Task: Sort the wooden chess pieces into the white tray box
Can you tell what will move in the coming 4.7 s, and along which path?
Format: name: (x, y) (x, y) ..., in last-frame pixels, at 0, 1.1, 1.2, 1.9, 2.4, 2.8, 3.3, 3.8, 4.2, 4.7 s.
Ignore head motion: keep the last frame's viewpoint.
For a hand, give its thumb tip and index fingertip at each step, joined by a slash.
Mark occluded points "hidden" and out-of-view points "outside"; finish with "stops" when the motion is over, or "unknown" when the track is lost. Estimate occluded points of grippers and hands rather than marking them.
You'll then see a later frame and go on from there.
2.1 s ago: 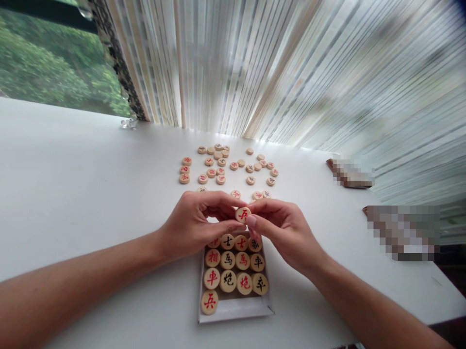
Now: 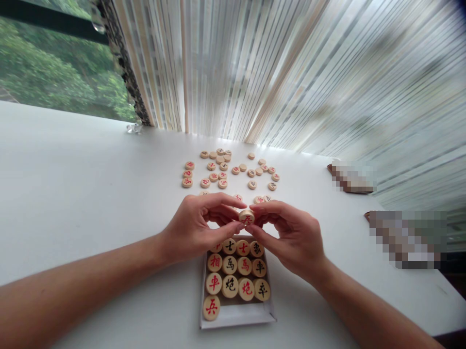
wooden chess piece with red 兵: (247, 216) (248, 217) (248, 218) (249, 229) (249, 226) (249, 226) (248, 225) (248, 228) (245, 224) (251, 238)
left hand: (247, 229)/(249, 211) (246, 228)/(250, 217) (248, 232)/(253, 214) (249, 237)/(254, 227) (249, 236)/(255, 222) (250, 237)/(255, 222) (251, 240)/(254, 222) (250, 239)/(253, 224) (243, 226)/(248, 223) (245, 238)/(251, 242)
right hand: (246, 230)/(247, 213) (249, 223)/(244, 226) (249, 222)/(244, 230) (243, 228)/(250, 239) (239, 241)/(247, 234) (241, 237)/(249, 234) (247, 241)/(248, 234) (242, 241)/(246, 234) (250, 230)/(243, 220) (246, 248)/(243, 236)

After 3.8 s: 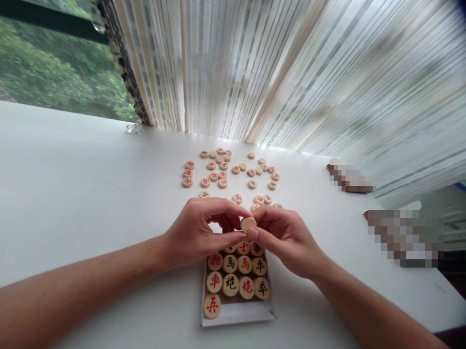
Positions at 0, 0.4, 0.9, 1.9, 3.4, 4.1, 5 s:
wooden chess piece with red 兵: (248, 226) (245, 222) (251, 236) (213, 312) (212, 307) stops
left hand: (250, 238)/(253, 222) (243, 224)/(248, 221) (245, 236)/(251, 240) (220, 212)/(237, 210) (214, 199)/(226, 195) (209, 192)/(218, 186) (209, 191)/(218, 188)
right hand: (242, 239)/(246, 233) (250, 229)/(243, 218) (246, 246)/(243, 235) (214, 325)/(209, 310) (276, 206)/(274, 212) (278, 198)/(276, 199) (282, 216)/(275, 204)

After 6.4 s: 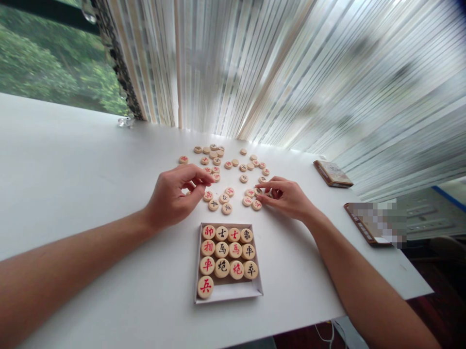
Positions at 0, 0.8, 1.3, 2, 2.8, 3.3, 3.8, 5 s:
wooden chess piece with black 卒: (260, 192) (239, 213) (239, 208) (240, 204) (244, 213) (242, 210) (243, 217) (243, 215)
left hand: (203, 186)/(212, 184) (242, 211)/(243, 214) (242, 212)/(247, 211) (242, 209)/(247, 199) (243, 224)/(251, 212) (242, 224)/(249, 204) (243, 227)/(254, 215) (241, 227)/(248, 212)
right hand: (257, 197)/(255, 188) (231, 223)/(239, 211) (240, 216)/(241, 207) (245, 210)/(243, 196) (235, 226)/(244, 210) (247, 208)/(241, 205) (239, 221)/(244, 214) (249, 215)/(241, 208)

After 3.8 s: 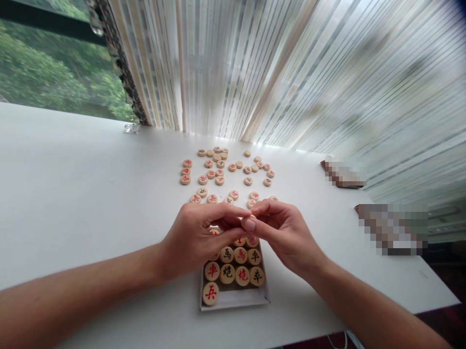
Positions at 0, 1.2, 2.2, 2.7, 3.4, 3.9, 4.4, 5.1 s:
left hand: (248, 233)/(260, 221) (246, 233)/(253, 218) (247, 228)/(245, 213) (247, 225)/(247, 210) (243, 223)/(250, 214) (246, 235)/(252, 220) (248, 237)/(256, 222) (249, 236)/(256, 225)
right hand: (244, 227)/(249, 219) (254, 221)/(246, 214) (252, 219)/(252, 209) (245, 230)/(246, 205) (249, 219)/(243, 219) (237, 241)/(243, 230) (248, 220)/(248, 238) (237, 243)/(251, 242)

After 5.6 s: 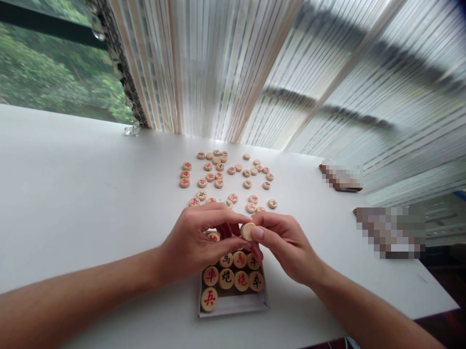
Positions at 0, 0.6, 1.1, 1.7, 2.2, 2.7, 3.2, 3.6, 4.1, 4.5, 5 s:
wooden chess piece with black 卒: (248, 232) (245, 228) (247, 238) (231, 302) (227, 300) stops
left hand: (250, 242)/(256, 227) (242, 232)/(248, 229) (225, 220)/(241, 220) (217, 212)/(234, 212) (217, 212)/(234, 211) (217, 213)/(234, 213) (217, 213)/(234, 214) (217, 213)/(235, 214) (217, 213)/(235, 214) (215, 209)/(230, 209) (215, 202)/(225, 202)
right hand: (248, 228)/(251, 246) (246, 236)/(240, 227) (243, 247)/(247, 238) (228, 317)/(235, 300) (231, 305)/(236, 310) (229, 305)/(238, 315) (230, 299)/(234, 304) (229, 289)/(227, 286) (236, 278)/(233, 279) (281, 187)/(279, 195) (278, 204)/(269, 197)

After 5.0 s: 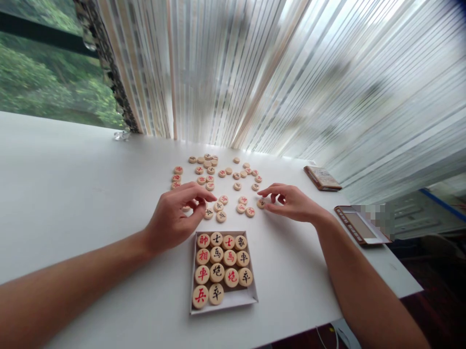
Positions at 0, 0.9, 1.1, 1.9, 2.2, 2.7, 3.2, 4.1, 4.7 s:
wooden chess piece with black 卒: (261, 204) (249, 201) (225, 200) (218, 200) (218, 202) (218, 199) (218, 197) (222, 206) (224, 205)
left hand: (205, 204)/(214, 203) (209, 205)/(216, 204) (216, 207)/(216, 202) (215, 203)/(217, 202) (218, 205)/(218, 203) (216, 202)/(221, 199) (219, 204)/(220, 189) (222, 213)/(225, 202) (221, 213)/(225, 198)
right hand: (266, 205)/(258, 198) (246, 202)/(248, 195) (222, 206)/(225, 196) (218, 201)/(219, 195) (214, 208)/(219, 199) (218, 200)/(219, 194) (218, 199)/(216, 190) (217, 200)/(221, 207) (214, 217)/(222, 203)

